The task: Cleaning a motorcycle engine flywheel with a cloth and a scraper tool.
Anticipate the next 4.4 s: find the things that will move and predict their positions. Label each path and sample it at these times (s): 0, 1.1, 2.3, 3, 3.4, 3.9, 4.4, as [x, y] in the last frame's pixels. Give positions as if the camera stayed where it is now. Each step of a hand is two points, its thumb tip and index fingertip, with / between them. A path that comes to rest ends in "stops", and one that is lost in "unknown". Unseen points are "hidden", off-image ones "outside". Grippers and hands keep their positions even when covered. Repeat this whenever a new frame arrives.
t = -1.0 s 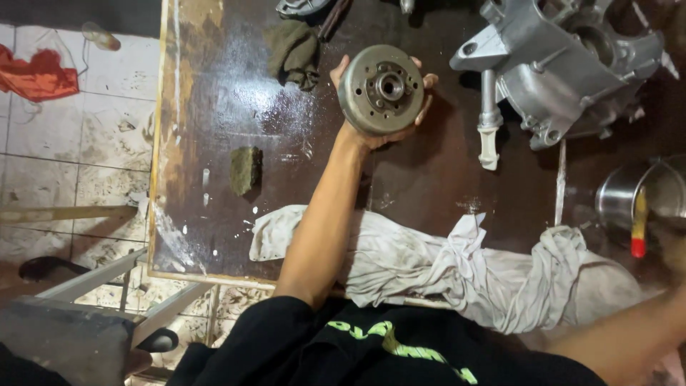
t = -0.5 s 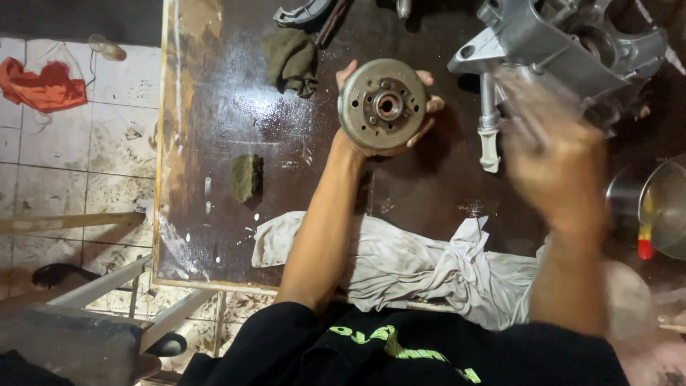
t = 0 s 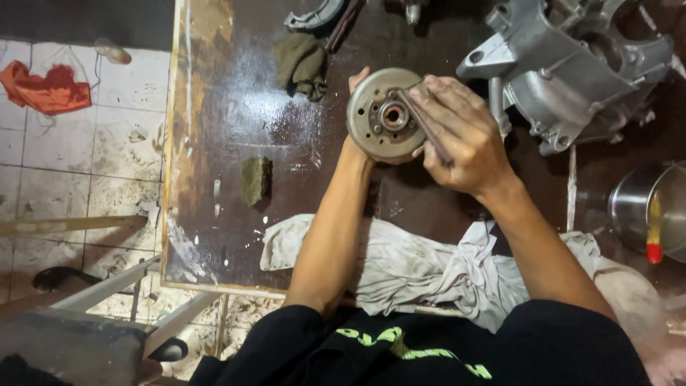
round metal flywheel: [389, 115] [391, 93] [391, 82] [393, 83] [398, 89] [389, 84] [395, 85]
flat brown scraper tool: [426, 125] [416, 138] [394, 129] [420, 122] [398, 143] hidden hidden
left hand: [362, 69]/[406, 78] [350, 56]/[433, 49] [340, 77]/[401, 47] [345, 80]/[395, 48] [372, 86]/[410, 65] [342, 64]/[414, 51] [349, 54]/[432, 52]
right hand: [429, 131]/[420, 93] [411, 151]/[421, 111] [414, 143]/[404, 111] [410, 129]/[420, 88] [396, 144]/[387, 112] unknown

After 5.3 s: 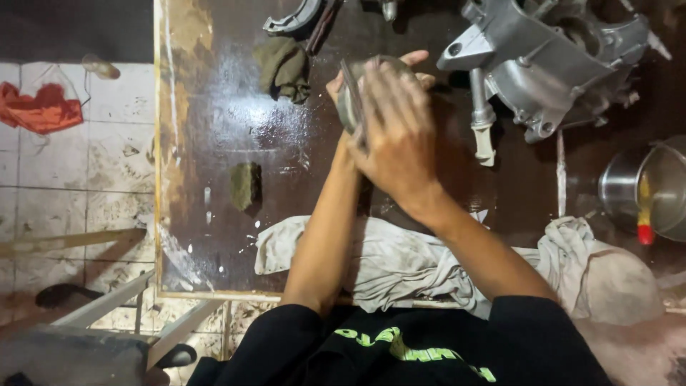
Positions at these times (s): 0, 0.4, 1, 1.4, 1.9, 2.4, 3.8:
flat brown scraper tool: [354, 103] [428, 51] [399, 117] [400, 114] [411, 108] [476, 118] hidden
left hand: [325, 79]/[416, 56] [339, 70]/[402, 60] [323, 75]/[393, 42] [325, 73]/[401, 42] [338, 67]/[421, 62] [337, 77]/[429, 60] [341, 61]/[427, 42]
right hand: [356, 135]/[358, 87] [438, 76]/[432, 36] [404, 136]/[399, 103] [414, 137]/[411, 114] [417, 136]/[414, 89] [482, 144]/[475, 111] [679, 183]/[681, 185]

